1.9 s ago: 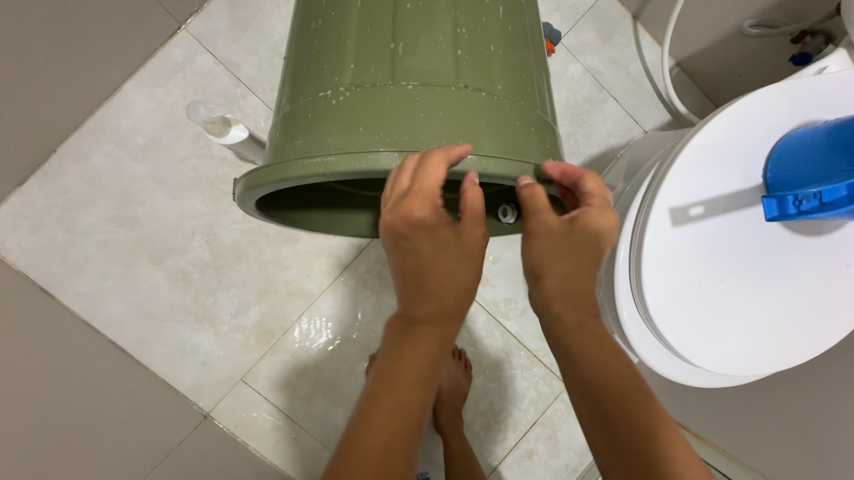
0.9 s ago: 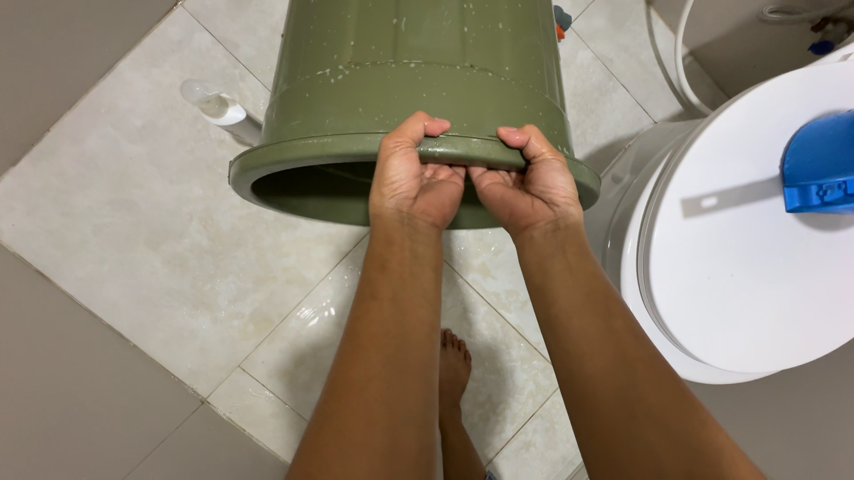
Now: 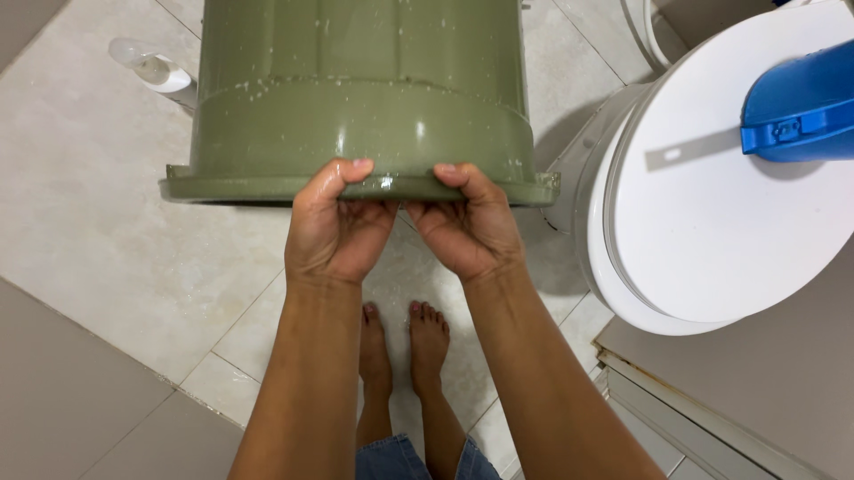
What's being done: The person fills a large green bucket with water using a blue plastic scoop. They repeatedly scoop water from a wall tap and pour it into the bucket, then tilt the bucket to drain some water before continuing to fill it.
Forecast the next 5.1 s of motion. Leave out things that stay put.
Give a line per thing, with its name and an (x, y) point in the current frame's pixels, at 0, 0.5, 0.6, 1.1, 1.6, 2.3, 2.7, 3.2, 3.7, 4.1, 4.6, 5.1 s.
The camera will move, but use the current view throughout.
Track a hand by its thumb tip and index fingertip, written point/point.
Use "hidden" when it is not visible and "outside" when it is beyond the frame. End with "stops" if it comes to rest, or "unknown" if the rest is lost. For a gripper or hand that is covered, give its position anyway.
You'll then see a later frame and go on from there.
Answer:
large green bucket: (363, 100) (361, 118) (361, 119) (366, 118) (376, 99) (379, 73) (378, 16) outside outside outside outside outside
left hand: (359, 163)/(361, 155) (359, 213)/(353, 210) (360, 213)/(353, 212) (373, 214)/(369, 206) (390, 161)/(394, 154) (384, 87)/(381, 81) outside outside unknown
right hand: (444, 170)/(436, 145) (443, 211)/(442, 195) (444, 214)/(445, 199) (455, 214)/(451, 194) (471, 170)/(464, 150) (464, 110)/(455, 102) outside outside outside outside outside outside

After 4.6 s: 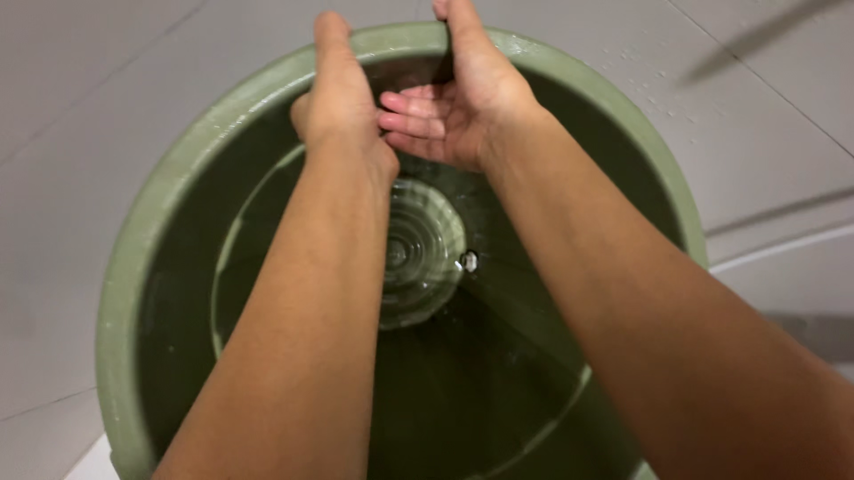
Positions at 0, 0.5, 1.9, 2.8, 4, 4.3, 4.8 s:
large green bucket: (400, 267) (395, 238) (443, 185) stops
blue plastic scoop: outside outside outside outside outside (840, 393) outside
left hand: (327, 10)/(374, 58) outside/(334, 32) (491, 332)/(496, 327) outside outside outside/(837, 460) unknown
right hand: outside/(406, 94) outside/(407, 61) (685, 451)/(649, 438) outside outside outside outside

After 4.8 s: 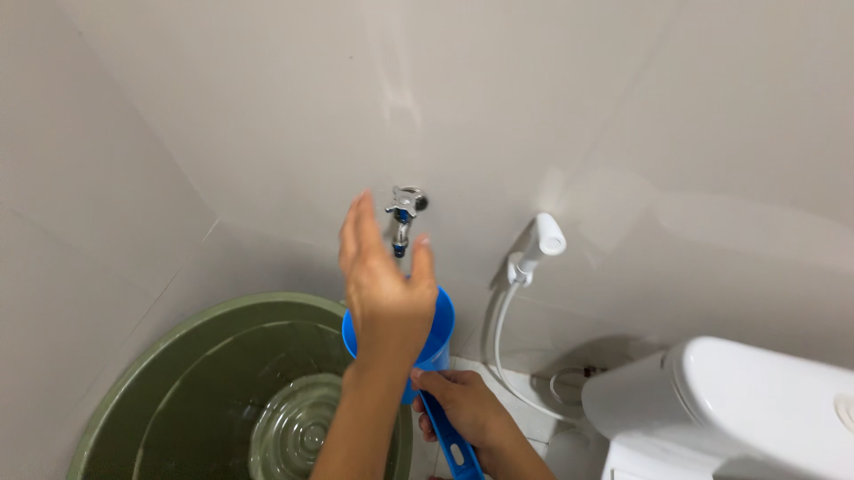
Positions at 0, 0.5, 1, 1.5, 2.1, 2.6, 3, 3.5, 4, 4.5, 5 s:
blue plastic scoop: (427, 340) (418, 309) (420, 301) (426, 294) (390, 302) (383, 295) (385, 294) (382, 292) (388, 302) (388, 305) (379, 311)
left hand: (421, 240)/(370, 197) (419, 229)/(420, 200) (425, 214)/(405, 193) (400, 200)/(374, 212) (382, 305)/(393, 330) (396, 320)/(402, 340) (400, 336)/(422, 349) (395, 330)/(407, 343) (403, 340)/(404, 356) (390, 347)/(391, 365) (370, 336)/(376, 353)
right hand: (417, 377)/(414, 400) (433, 326)/(427, 349) (436, 314)/(437, 336) (433, 317)/(435, 337) (423, 319)/(425, 337) (411, 310)/(409, 333) (399, 314)/(397, 332) (391, 309)/(390, 335) (392, 312)/(393, 340) (386, 319)/(392, 353) (379, 325)/(386, 354)

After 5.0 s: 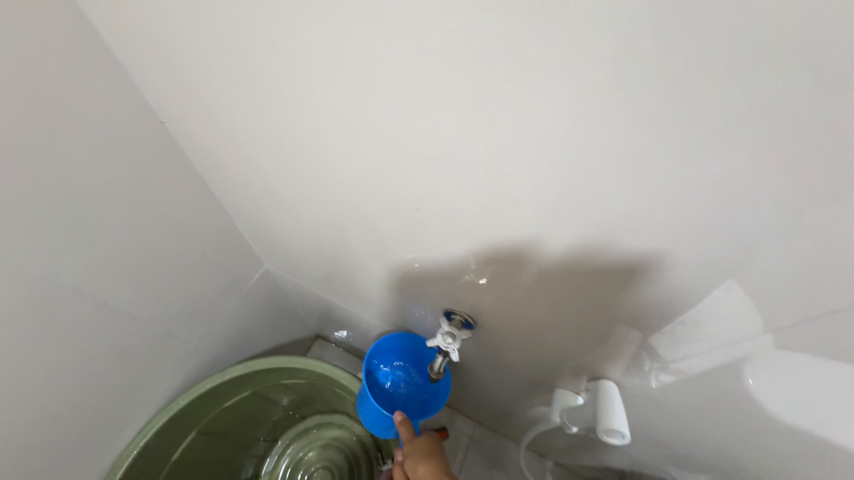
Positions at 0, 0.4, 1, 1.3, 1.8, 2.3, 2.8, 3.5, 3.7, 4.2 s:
left hand: (388, 426)/(392, 440) (399, 451)/(410, 467) (406, 453)/(412, 468) (410, 455)/(415, 472) (411, 455)/(413, 467) (410, 452)/(416, 463) stops

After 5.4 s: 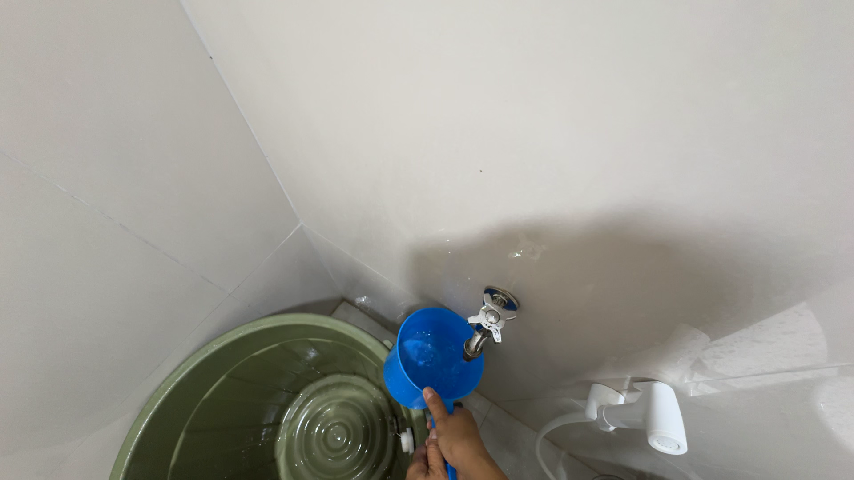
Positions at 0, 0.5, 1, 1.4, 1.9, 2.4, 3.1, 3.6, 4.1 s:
blue plastic scoop: (434, 357) (434, 358) (434, 358) (437, 349) (425, 367) (422, 371) (418, 369) (413, 359) (457, 377)
left hand: (432, 428)/(443, 438) (433, 429)/(442, 435) (425, 424)/(410, 424) (455, 369)/(440, 349) (492, 352)/(473, 325) (491, 337)/(471, 325) (503, 334)/(480, 318) (501, 336)/(480, 311) (474, 332)/(505, 310)
right hand: (427, 388)/(432, 424) (429, 389)/(433, 424) (427, 393)/(432, 422) (438, 407)/(429, 392) (434, 407)/(430, 394) (431, 409)/(430, 405) (432, 408)/(436, 425) (432, 415)/(438, 431) (436, 399)/(445, 430)

